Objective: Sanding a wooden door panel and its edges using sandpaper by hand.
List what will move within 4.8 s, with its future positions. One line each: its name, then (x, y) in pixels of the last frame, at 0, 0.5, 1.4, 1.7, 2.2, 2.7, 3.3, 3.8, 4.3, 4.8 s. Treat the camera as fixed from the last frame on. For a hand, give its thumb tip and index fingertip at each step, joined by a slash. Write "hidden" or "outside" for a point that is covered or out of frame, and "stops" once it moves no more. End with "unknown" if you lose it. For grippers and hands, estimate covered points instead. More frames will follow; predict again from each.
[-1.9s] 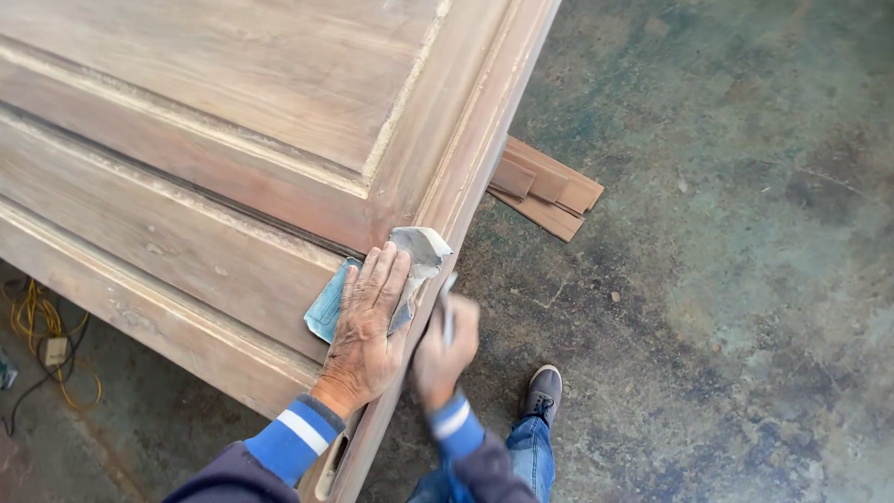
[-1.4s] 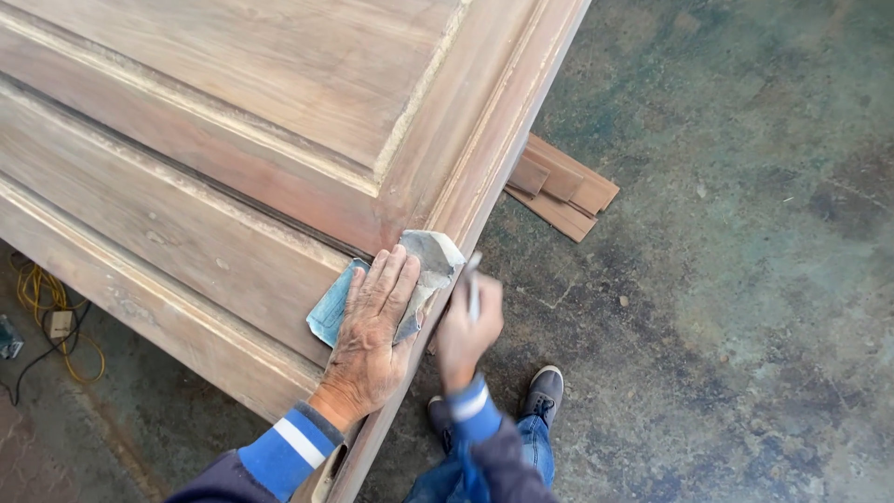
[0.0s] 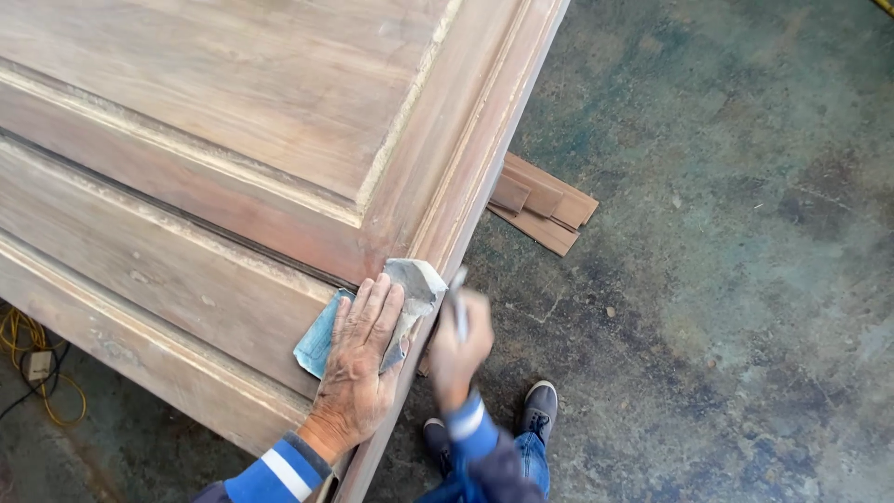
small folded gray sandpaper: (458, 299) (461, 286) (453, 313) (499, 213) (460, 274) (447, 304) (431, 343) (398, 431) (408, 409) (375, 482)
bunch of worn gray and blue sandpaper sheets: (384, 313) (384, 316) (386, 313) (383, 313) (370, 315) (347, 458) (336, 446) (334, 436) (328, 442) (326, 444)
left hand: (404, 353)/(399, 288) (404, 351)/(398, 292) (403, 349)/(396, 294) (401, 344)/(393, 284) (395, 348)/(388, 291) (344, 493)/(352, 439) (324, 481)/(328, 421) (325, 468)/(328, 412) (327, 474)/(325, 418) (317, 482)/(321, 422)
right hand: (452, 302)/(453, 301) (459, 293)/(459, 281) (443, 311)/(448, 280) (491, 218)/(494, 194) (453, 272)/(458, 248) (376, 434)/(396, 405) (427, 337)/(432, 314) (401, 418)/(401, 388) (407, 402)/(411, 378) (375, 463)/(377, 441)

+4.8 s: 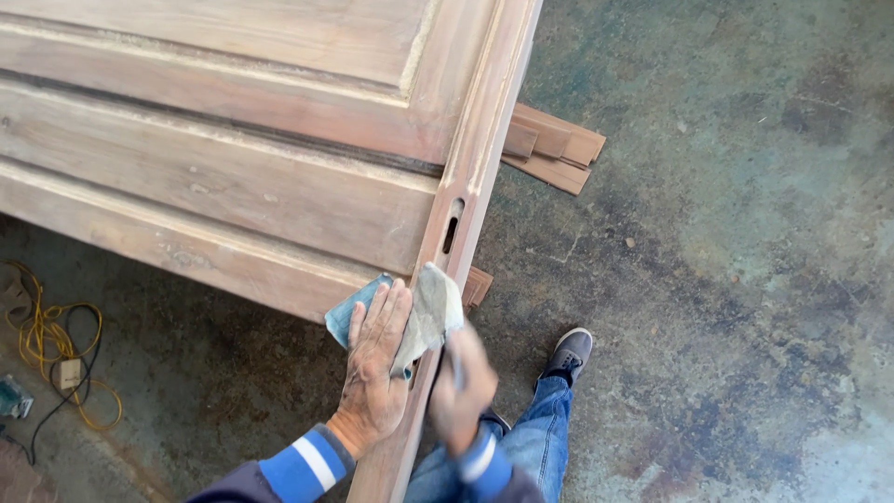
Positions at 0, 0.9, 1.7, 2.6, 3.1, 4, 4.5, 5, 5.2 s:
small folded gray sandpaper: (455, 361) (405, 480) (438, 387) outside (420, 488) outside outside outside (415, 469)
bunch of worn gray and blue sandpaper sheets: (409, 314) (401, 315) (403, 308) (406, 384) (407, 386) (393, 390) stops
left hand: (403, 357)/(404, 288) (393, 354)/(391, 298) (402, 347)/(393, 294) (391, 415)/(382, 368) (396, 422)/(383, 371) (380, 424)/(369, 371) stops
right hand: (451, 346)/(454, 319) (402, 470)/(399, 447) (435, 382)/(432, 361) outside/(401, 499) (414, 479)/(417, 460) outside outside outside (410, 459)/(410, 442)

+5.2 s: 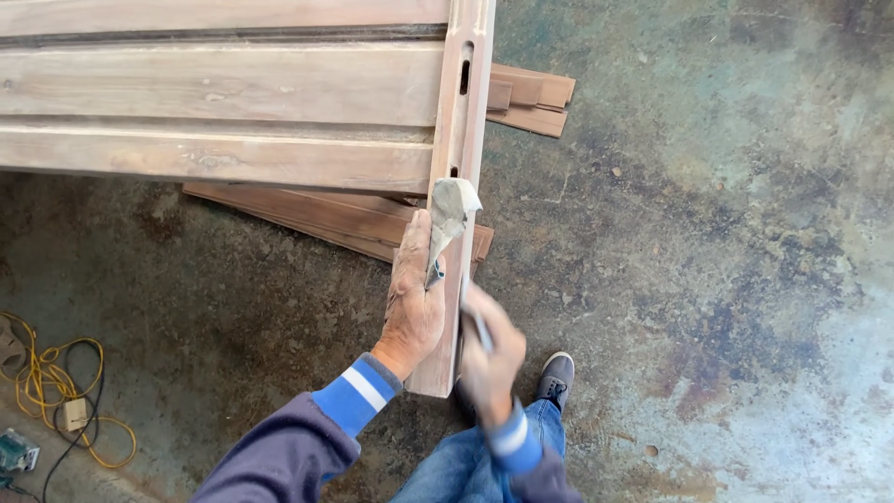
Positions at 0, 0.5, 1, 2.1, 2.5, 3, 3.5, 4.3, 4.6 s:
small folded gray sandpaper: (475, 317) (470, 314) (472, 312) (489, 195) (488, 246) (501, 181) (505, 152) (518, 43) (506, 169)
bunch of worn gray and blue sandpaper sheets: (448, 222) (443, 226) (440, 221) (439, 230) (449, 254) (454, 254) stops
left hand: (440, 259)/(424, 213) (436, 259)/(420, 217) (432, 256)/(415, 211) (436, 262)/(410, 207) (444, 282)/(411, 228) (447, 278)/(418, 230) (445, 282)/(419, 223) (437, 287)/(423, 210) (447, 283)/(420, 220)
right hand: (468, 312)/(466, 288) (465, 310)/(464, 290) (465, 317)/(468, 296) (483, 197)/(483, 177) (482, 250)/(480, 233) (495, 184)/(491, 163) (499, 162)/(494, 135) (511, 50)/(505, 26) (497, 167)/(492, 139)

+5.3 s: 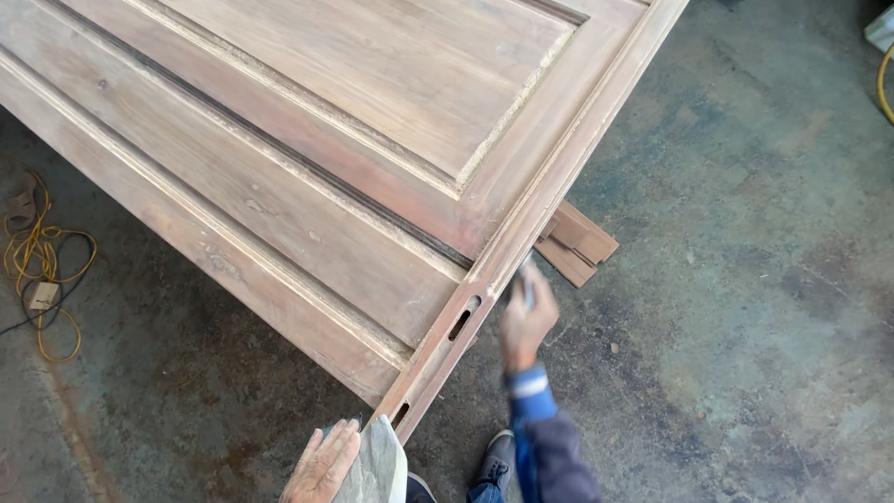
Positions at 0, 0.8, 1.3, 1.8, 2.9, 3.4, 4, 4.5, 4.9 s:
small folded gray sandpaper: (527, 284) (512, 302) (519, 290) (544, 231) (465, 360) (397, 465) (377, 488) (392, 481) outside
bunch of worn gray and blue sandpaper sheets: (372, 464) (375, 451) (375, 449) (377, 447) (366, 443) (352, 449) (347, 441) (351, 433) (353, 428)
left hand: (350, 486)/(351, 438) (355, 465)/(354, 440) (360, 453)/(354, 439) (351, 466)/(354, 433) (351, 470)/(357, 424) (338, 481)/(352, 432) (339, 469)/(353, 423) (343, 466)/(357, 427) (347, 462)/(360, 425)
right hand: (524, 279)/(524, 261) (508, 298)/(514, 271) (514, 286)/(516, 264) (538, 236)/(546, 207) (458, 359)/(463, 343) (390, 461)/(392, 450) (374, 482)/(374, 471) (383, 479)/(388, 463) outside/(374, 497)

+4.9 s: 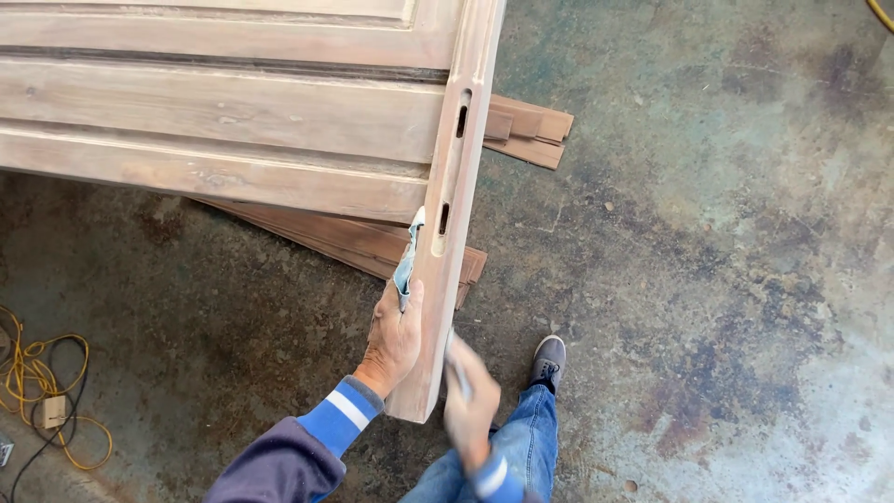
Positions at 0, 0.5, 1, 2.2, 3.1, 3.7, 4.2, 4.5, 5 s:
small folded gray sandpaper: (458, 369) (466, 340) (474, 298) (514, 94) (507, 127) (502, 132) (505, 105) (508, 99) (507, 94)
bunch of worn gray and blue sandpaper sheets: (409, 258) (439, 249) (458, 140) (469, 98) (469, 91) (469, 92) (467, 97) (467, 100) (470, 92)
left hand: (416, 282)/(414, 266) (440, 291)/(419, 236) (460, 172)/(438, 123) (468, 136)/(463, 69) (473, 126)/(461, 64) (475, 126)/(461, 67) (475, 129)/(461, 72) (478, 132)/(460, 77) (478, 125)/(462, 68)
right hand: (449, 365)/(451, 341) (459, 338)/(461, 316) (468, 292)/(466, 270) (506, 94)/(506, 78) (499, 123)/(498, 106) (497, 127)/(487, 111) (507, 115)/(501, 99) (505, 105)/(502, 90) (508, 113)/(508, 72)

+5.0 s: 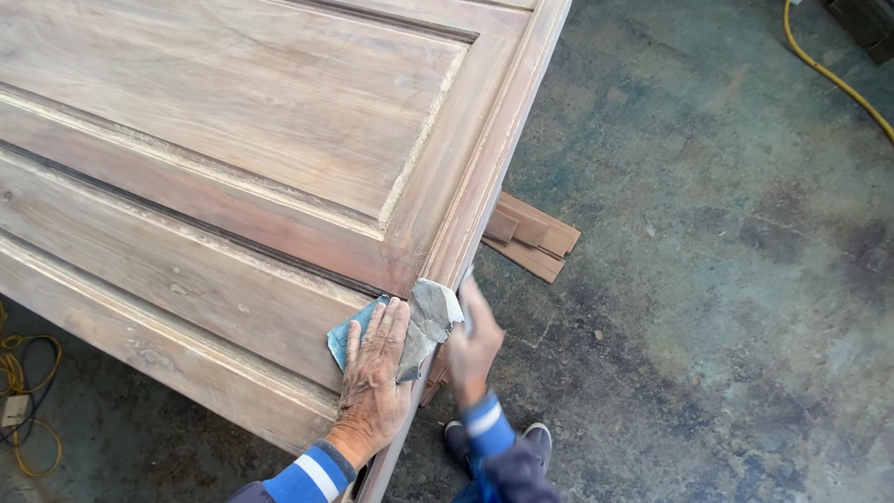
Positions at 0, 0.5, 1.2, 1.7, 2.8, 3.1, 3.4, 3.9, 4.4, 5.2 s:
small folded gray sandpaper: (465, 300) (447, 363) (449, 351) (462, 316) (490, 330) (460, 344) (440, 366) (439, 367) (450, 344) (456, 334)
right hand: (463, 320)/(470, 278) (450, 344)/(444, 322) (455, 339)/(451, 317) (462, 319)/(465, 290) (497, 338)/(499, 325) (437, 344)/(449, 319) (424, 358)/(441, 328) (433, 355)/(445, 331) (449, 336)/(454, 311) (459, 329)/(457, 306)

